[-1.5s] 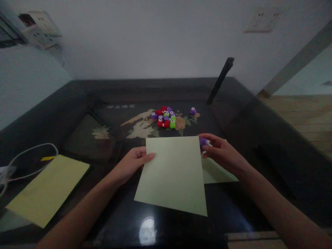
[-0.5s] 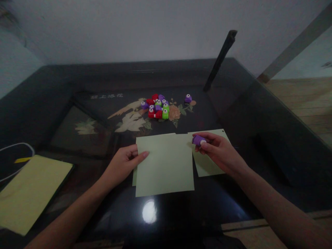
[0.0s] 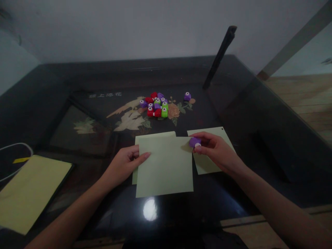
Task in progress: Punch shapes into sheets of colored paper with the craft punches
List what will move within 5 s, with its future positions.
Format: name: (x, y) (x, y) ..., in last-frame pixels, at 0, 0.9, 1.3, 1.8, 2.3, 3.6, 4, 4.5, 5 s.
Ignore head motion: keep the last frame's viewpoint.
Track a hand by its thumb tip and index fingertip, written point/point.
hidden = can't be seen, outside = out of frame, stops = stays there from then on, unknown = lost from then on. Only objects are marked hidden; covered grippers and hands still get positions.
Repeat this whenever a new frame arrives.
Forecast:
left hand: (151, 154)/(151, 157) (150, 156)/(149, 161) (150, 156)/(148, 161) (150, 156)/(146, 163) (151, 156)/(149, 162) (153, 158)/(151, 163) (153, 158)/(153, 162) (152, 158)/(151, 163) (152, 159)/(149, 166)

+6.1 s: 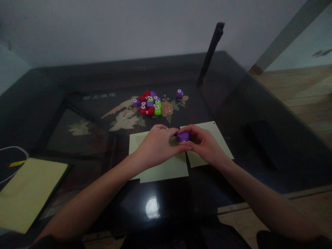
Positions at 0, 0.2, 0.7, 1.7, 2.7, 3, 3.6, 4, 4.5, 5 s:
purple one-eyed craft punch: (183, 137) (183, 137) (184, 136) (187, 130) (195, 128) (195, 128) (204, 119) (204, 119) (203, 118) (180, 98)
pale green paper sheet: (164, 165) (164, 165) (163, 159) (158, 158) (161, 162) stops
left hand: (190, 146)/(181, 138) (190, 145)/(182, 137) (162, 140)/(155, 116) (146, 144)/(145, 139) (181, 131)/(183, 127) (182, 129)/(184, 129) (176, 133)/(178, 131) (174, 133)/(175, 133) (173, 128)/(175, 125) (153, 143)/(150, 135)
right hand: (179, 144)/(179, 136) (179, 143)/(179, 135) (180, 142)/(179, 134) (190, 123)/(181, 129) (199, 118)/(186, 126) (199, 118)/(187, 127) (209, 110)/(197, 118) (209, 111)/(197, 119) (207, 112)/(202, 115) (179, 95)/(182, 98)

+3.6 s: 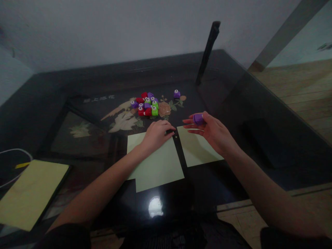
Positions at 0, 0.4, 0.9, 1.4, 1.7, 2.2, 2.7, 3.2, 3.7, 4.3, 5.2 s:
purple one-eyed craft punch: (198, 119) (198, 119) (197, 118) (177, 98) stops
pale green paper sheet: (158, 161) (158, 161) (158, 161) (158, 161) (158, 161) (158, 161) (158, 161) (161, 165) (204, 146) (201, 140) (200, 142)
left hand: (173, 133)/(175, 131) (171, 133)/(172, 133) (170, 128)/(172, 126) (150, 143)/(147, 135) (149, 148)/(147, 137) (149, 147)/(148, 141) (150, 152)/(149, 139) (148, 144)/(147, 145) (176, 148)/(183, 140) (182, 163)/(187, 152) (183, 164)/(187, 152)
right hand: (202, 109)/(191, 118) (202, 111)/(192, 119) (201, 112)/(197, 114) (176, 95)/(178, 98) (176, 96)/(179, 98) (175, 122)/(175, 123) (168, 142)/(169, 135) (172, 141)/(174, 139) (208, 124)/(210, 121) (208, 122)/(211, 120) (211, 125)/(210, 121)

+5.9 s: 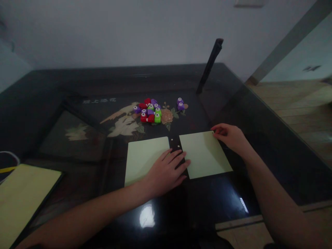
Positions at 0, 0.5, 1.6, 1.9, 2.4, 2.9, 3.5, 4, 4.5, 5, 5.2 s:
pale green paper sheet: (204, 154) (198, 164) stops
pale green paper sheet: (146, 159) (146, 159) (146, 166) (145, 167) (141, 169) (139, 167) (154, 176) (150, 172) stops
green one-eyed craft punch: (158, 118) (158, 118) (158, 118) (158, 118) (158, 117) (170, 122) (184, 141) (183, 145) stops
left hand: (184, 176)/(191, 162) (147, 145)/(149, 135) (140, 151)/(141, 139) (138, 150)/(140, 141) (134, 145)/(135, 140) (132, 141)/(133, 139) (144, 151)/(142, 150) stops
right hand: (213, 135)/(211, 132) (214, 135)/(212, 132) (194, 142)/(191, 143) (182, 142)/(178, 143) (154, 123)/(155, 116) (168, 128)/(167, 118) (182, 148)/(181, 137) (183, 145)/(179, 143) (180, 147)/(178, 146) stops

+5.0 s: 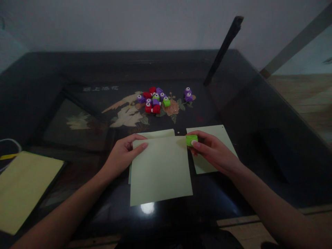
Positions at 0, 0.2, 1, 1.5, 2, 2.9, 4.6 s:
right hand: (189, 143)/(186, 138) (189, 143)/(186, 138) (185, 147)/(182, 143) stops

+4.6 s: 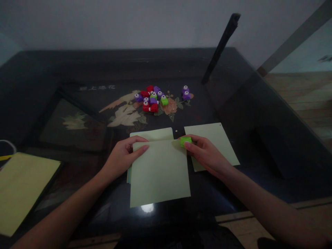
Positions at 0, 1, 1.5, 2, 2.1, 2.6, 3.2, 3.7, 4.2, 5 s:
pale green paper sheet: (160, 171) (163, 170) (163, 166) (161, 168) (161, 169) (152, 159) (146, 152) (149, 156) (151, 160) (151, 160)
green one-eyed craft punch: (185, 142) (187, 140) (189, 140) (187, 140) (186, 139) (185, 135) (198, 128) (192, 128) (211, 106) (197, 95)
right hand: (181, 144)/(179, 141) (182, 143)/(181, 139) (183, 144)/(182, 139) (182, 141)/(179, 138) (182, 139)/(179, 137) (187, 130)/(178, 135) (202, 120)/(187, 130) (197, 123)/(183, 127) (210, 106)/(207, 102) (194, 97)/(195, 93)

